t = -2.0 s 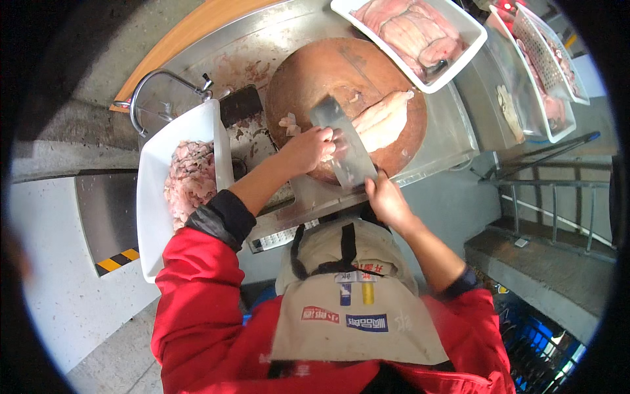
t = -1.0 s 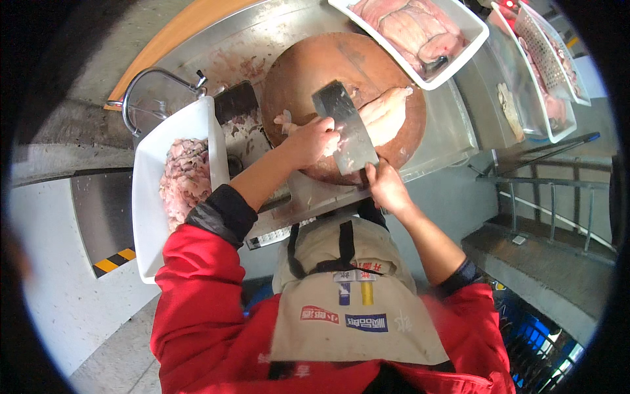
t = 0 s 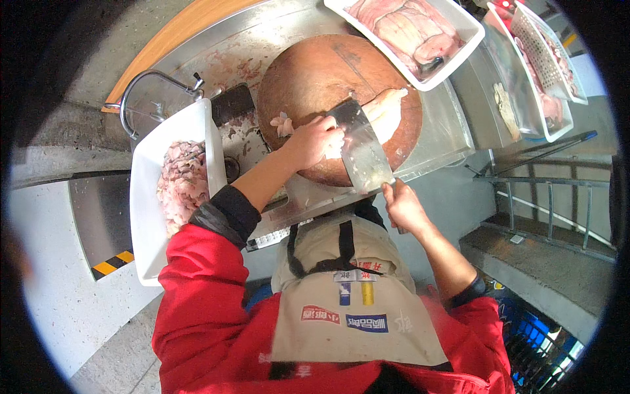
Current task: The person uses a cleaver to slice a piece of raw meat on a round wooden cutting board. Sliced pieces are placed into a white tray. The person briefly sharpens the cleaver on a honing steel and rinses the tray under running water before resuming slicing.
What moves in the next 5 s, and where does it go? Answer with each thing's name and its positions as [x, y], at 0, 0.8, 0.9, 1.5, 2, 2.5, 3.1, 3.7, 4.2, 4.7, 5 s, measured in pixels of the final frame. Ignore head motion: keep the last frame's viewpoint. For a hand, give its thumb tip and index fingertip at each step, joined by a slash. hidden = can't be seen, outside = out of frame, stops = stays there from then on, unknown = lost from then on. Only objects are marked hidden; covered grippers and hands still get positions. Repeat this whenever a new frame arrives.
steel cleaver: [362, 146] [375, 150] [366, 134] [347, 119] [376, 176] [370, 149] [371, 179] [375, 147] [367, 134] [352, 122] [370, 180]
left hand: [335, 147]/[338, 141] [310, 132]/[312, 123] [324, 136]/[326, 127] [338, 151]/[340, 146] [309, 129]/[312, 121] [342, 145]/[345, 139] [333, 146]/[337, 142] [341, 141]/[347, 133] [344, 145]/[346, 140] [341, 149]/[341, 149] [323, 136]/[324, 133]
right hand: [384, 186]/[389, 194] [400, 192]/[404, 202] [390, 177]/[394, 190] [369, 161]/[375, 169] [403, 216]/[408, 224] [390, 190]/[397, 196] [393, 224]/[403, 221] [398, 190]/[402, 192] [388, 174]/[396, 176] [372, 164]/[380, 165] [392, 223]/[402, 220]

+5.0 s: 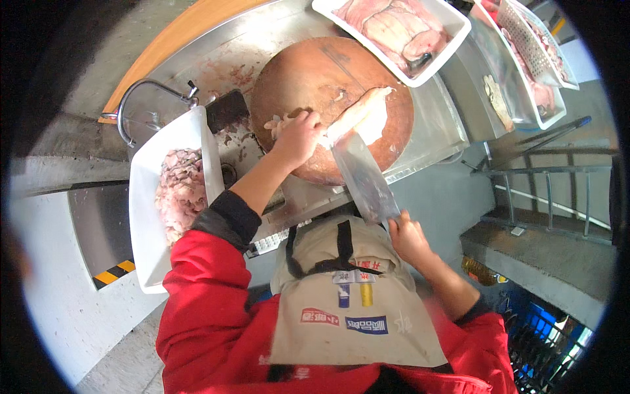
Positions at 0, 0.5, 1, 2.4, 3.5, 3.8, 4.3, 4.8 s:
steel cleaver: [365, 178] [369, 145] [341, 116] [364, 140] [362, 122] [368, 139] [345, 118] [378, 154]
pale raw meat fillet: [363, 117] [374, 105] [371, 111] [370, 105] [342, 140] [372, 103] [370, 108] [356, 114]
left hand: [317, 137]/[317, 134] [337, 140]/[340, 135] [335, 148]/[334, 145] [340, 142]/[338, 140] [334, 135]/[337, 129] [340, 140]/[342, 135] [335, 145]/[336, 145] [309, 139]/[314, 130]
right hand: [389, 220]/[400, 216] [390, 184]/[398, 189] [366, 152]/[375, 150] [389, 178]/[398, 181] [391, 161]/[395, 169] [394, 179]/[402, 183] [370, 160]/[380, 158] [406, 200]/[412, 204]

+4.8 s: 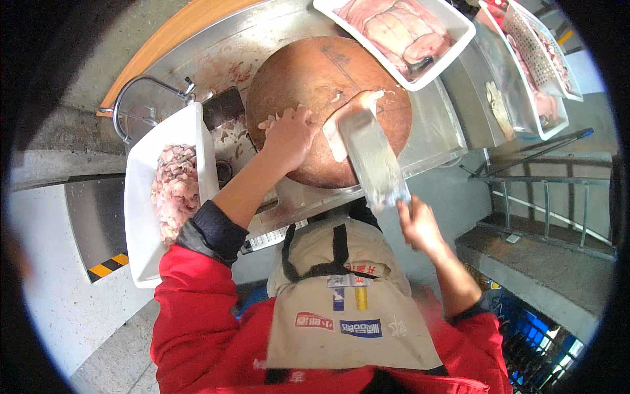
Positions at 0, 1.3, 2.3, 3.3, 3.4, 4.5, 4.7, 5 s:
steel cleaver: [373, 158] [371, 183] [341, 109] [370, 141] [372, 145] [378, 179] [383, 162] [360, 114]
pale raw meat fillet: [352, 114] [352, 114] [366, 107] [346, 144] [347, 145] [347, 111] [347, 111] [341, 132]
left hand: [304, 140]/[310, 131] [319, 133]/[324, 128] [339, 142]/[336, 142] [341, 141]/[342, 135] [342, 141]/[343, 136] [316, 120]/[320, 117] [299, 123]/[302, 114] [332, 128]/[335, 120]
right hand: [399, 205]/[405, 209] [395, 226]/[405, 223] [368, 149]/[380, 150] [394, 176]/[401, 176] [395, 181]/[404, 179] [406, 219]/[417, 214] [415, 202]/[423, 197] [392, 153]/[398, 154]

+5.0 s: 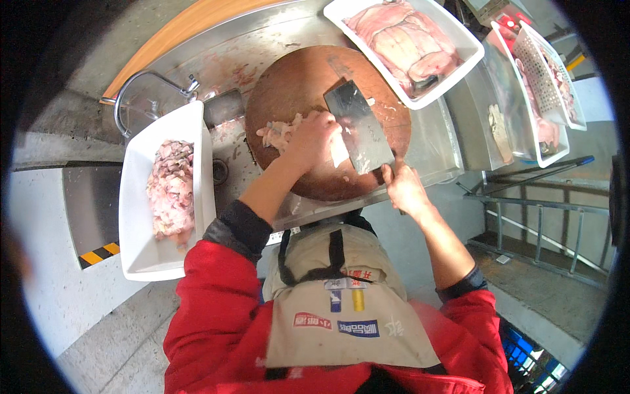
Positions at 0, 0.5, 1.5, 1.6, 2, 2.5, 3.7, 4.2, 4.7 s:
steel cleaver: [359, 127] [351, 128] [343, 126] [337, 119] [342, 130] [329, 111] [361, 166] [380, 142] [368, 140]
pale raw meat fillet: [338, 145] [334, 142] [346, 113] [343, 114] [335, 126] [335, 126] [335, 126] [335, 126] [338, 142]
left hand: [330, 139]/[334, 131] [335, 146]/[338, 138] [331, 152]/[336, 150] [329, 148]/[336, 146] [323, 141]/[328, 129] [325, 143]/[325, 141] [313, 162]/[315, 156] [319, 147]/[320, 142] [337, 145]/[339, 135]
right hand: [387, 169]/[393, 171] [374, 166]/[386, 166] [366, 168]/[379, 167] [362, 161]/[375, 161] [365, 169]/[377, 170] [354, 152]/[365, 152] [395, 209]/[403, 203] [407, 185]/[412, 190] [398, 176]/[405, 180]

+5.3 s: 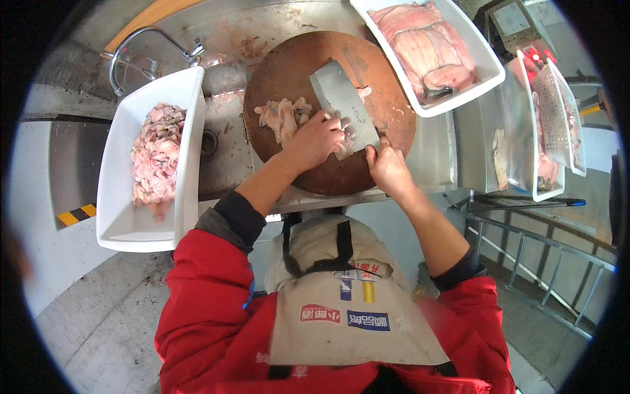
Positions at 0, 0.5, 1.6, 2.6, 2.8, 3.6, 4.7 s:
steel cleaver: [345, 106] [375, 186] [350, 110] [393, 154] [380, 146] [384, 146] [373, 169]
pale raw meat fillet: [344, 141] [348, 117] [345, 141] [353, 123] [353, 112] [354, 141] [363, 113]
left hand: [337, 148]/[339, 140] [324, 133]/[325, 128] [341, 149]/[343, 137] [342, 141]/[344, 121] [354, 140]/[355, 117] [354, 140]/[355, 132] [331, 140]/[333, 134]
right hand: [370, 148]/[380, 145] [398, 230]/[407, 229] [376, 150]/[387, 150] [404, 196]/[407, 206] [397, 186]/[402, 195] [407, 187]/[411, 188] [392, 211]/[400, 211]

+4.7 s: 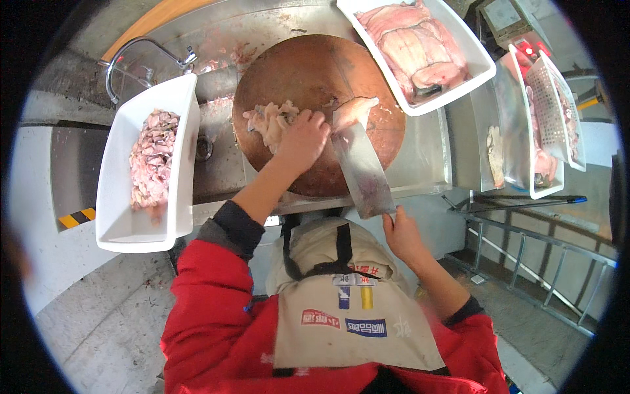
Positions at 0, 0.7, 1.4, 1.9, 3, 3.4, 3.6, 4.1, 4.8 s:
steel cleaver: [363, 170] [370, 143] [352, 131] [370, 119] [342, 102] [375, 182] [381, 137] [367, 128] [347, 106]
pale raw meat fillet: [351, 114] [343, 143] [363, 108] [342, 128] [368, 103] [347, 117] [347, 117] [343, 129] [368, 102]
left hand: [320, 142]/[321, 136] [340, 142]/[343, 132] [333, 148]/[337, 144] [330, 135]/[331, 128] [336, 142]/[338, 137] [322, 133]/[316, 131] [325, 135]/[316, 131] [339, 127]/[344, 119] [338, 136]/[337, 133]
right hand: [383, 212]/[391, 213] [394, 186]/[402, 184] [374, 176]/[385, 173] [393, 166]/[398, 172] [366, 144]/[379, 144] [398, 218]/[406, 214] [400, 184]/[405, 188] [388, 170]/[398, 172] [369, 148]/[382, 148]

